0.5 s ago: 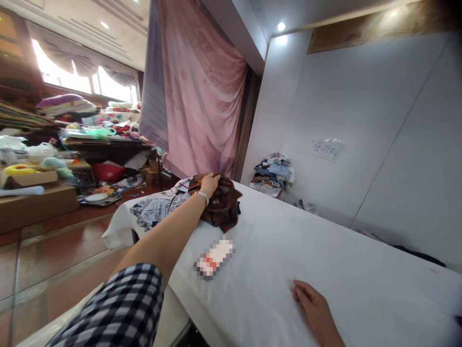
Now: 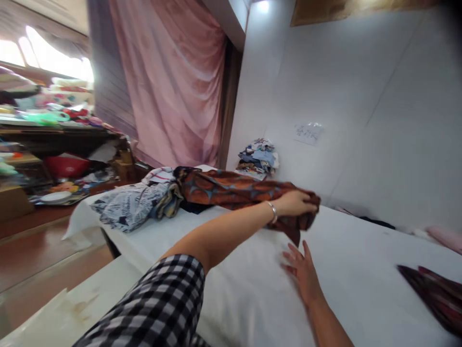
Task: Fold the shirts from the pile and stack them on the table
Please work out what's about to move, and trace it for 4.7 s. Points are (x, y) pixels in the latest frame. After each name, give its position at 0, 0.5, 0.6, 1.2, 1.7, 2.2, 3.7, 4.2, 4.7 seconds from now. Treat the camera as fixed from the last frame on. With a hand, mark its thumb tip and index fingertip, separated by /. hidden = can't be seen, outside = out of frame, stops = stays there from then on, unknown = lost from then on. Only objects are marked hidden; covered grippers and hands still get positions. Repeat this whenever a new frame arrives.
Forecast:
brown and blue patterned shirt: (249, 196) (269, 226) (269, 226) (268, 236) (266, 234) (275, 223) (300, 259) (283, 221) (320, 263)
left hand: (314, 204)/(306, 207) (302, 252)/(307, 240) (290, 246)/(294, 231) (276, 249)/(274, 243) (308, 243)/(307, 240) (285, 196)/(283, 189) (257, 220)/(254, 229) (271, 172)/(268, 167) unknown
right hand: (291, 253)/(297, 240) (317, 248)/(315, 243) (317, 250)/(317, 244) unknown

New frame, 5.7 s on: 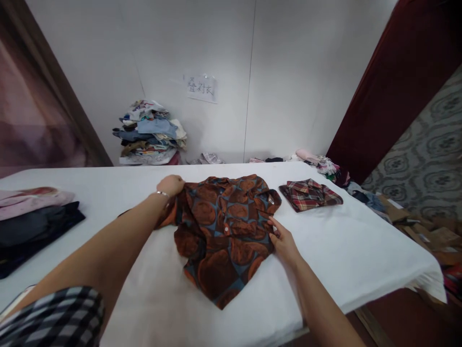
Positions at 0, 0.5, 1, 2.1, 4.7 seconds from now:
brown and blue patterned shirt: (220, 227) (220, 221) (224, 226) (210, 242) (222, 216)
left hand: (188, 185)/(185, 189) (237, 230)/(234, 223) (194, 195)/(193, 200) (157, 282)/(161, 287) (196, 242)/(193, 236)

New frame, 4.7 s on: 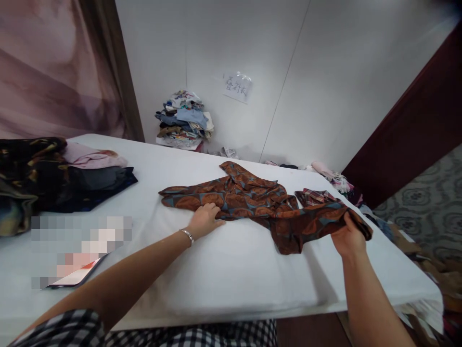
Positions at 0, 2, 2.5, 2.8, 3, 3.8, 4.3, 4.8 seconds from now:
brown and blue patterned shirt: (249, 202) (259, 142) (217, 218) (212, 229) (212, 230) (213, 206) stops
left hand: (223, 220)/(220, 215) (148, 67)/(155, 61) (139, 238)/(160, 233) (129, 267)/(151, 264) (130, 273)/(150, 269) (166, 207)/(169, 208) (175, 202)/(171, 203) unknown

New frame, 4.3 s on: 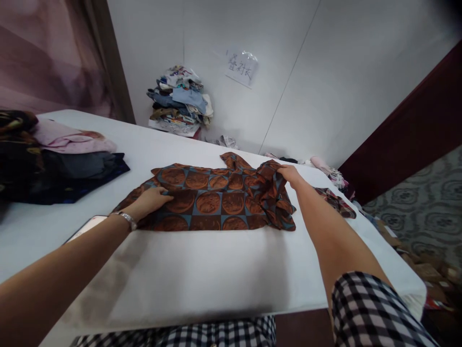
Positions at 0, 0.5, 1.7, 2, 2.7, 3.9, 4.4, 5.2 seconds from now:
brown and blue patterned shirt: (217, 199) (216, 199) (226, 200) (219, 199) (213, 199) (214, 201) (211, 200) (206, 197)
right hand: (276, 169)/(273, 168) (259, 176)/(255, 173) (296, 215)/(292, 216) (296, 214)/(294, 216) (294, 214)/(291, 214) (266, 207)/(258, 203) (245, 191)/(242, 193) (297, 226)/(293, 220)

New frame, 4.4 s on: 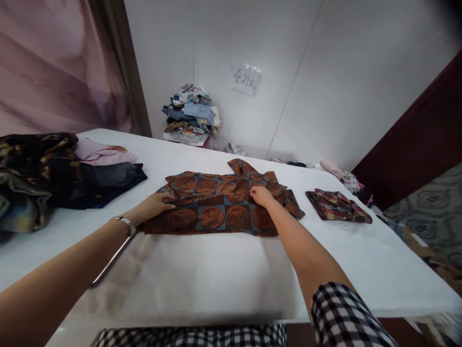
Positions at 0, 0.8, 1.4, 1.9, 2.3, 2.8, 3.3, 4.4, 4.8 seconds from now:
brown and blue patterned shirt: (220, 204) (215, 201) (226, 204) (229, 227) (237, 238) (237, 238) (235, 237) (225, 235) (225, 235)
right hand: (252, 195)/(249, 197) (306, 230)/(303, 224) (311, 226)/(304, 220) (332, 257)/(325, 250) (262, 248)/(255, 234) (250, 238)/(246, 223) unknown

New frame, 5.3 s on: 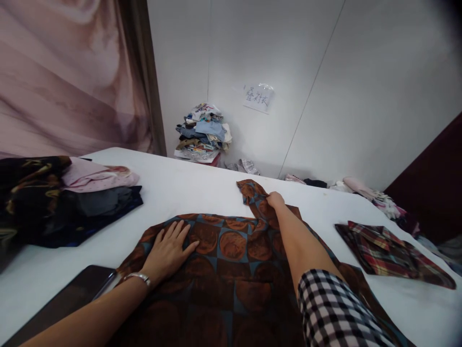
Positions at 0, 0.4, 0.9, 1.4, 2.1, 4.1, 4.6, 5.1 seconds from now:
brown and blue patterned shirt: (227, 280) (229, 296) (232, 341) (236, 305) (224, 298) (213, 303) (217, 314) (226, 308)
left hand: (194, 244)/(193, 233) (195, 242)/(193, 232) (196, 238)/(194, 227) (207, 213)/(207, 216) (183, 246)/(188, 243) unknown
right hand: (265, 196)/(266, 196) (286, 184)/(287, 183) (332, 179)/(333, 176) (341, 185)/(347, 182) unknown

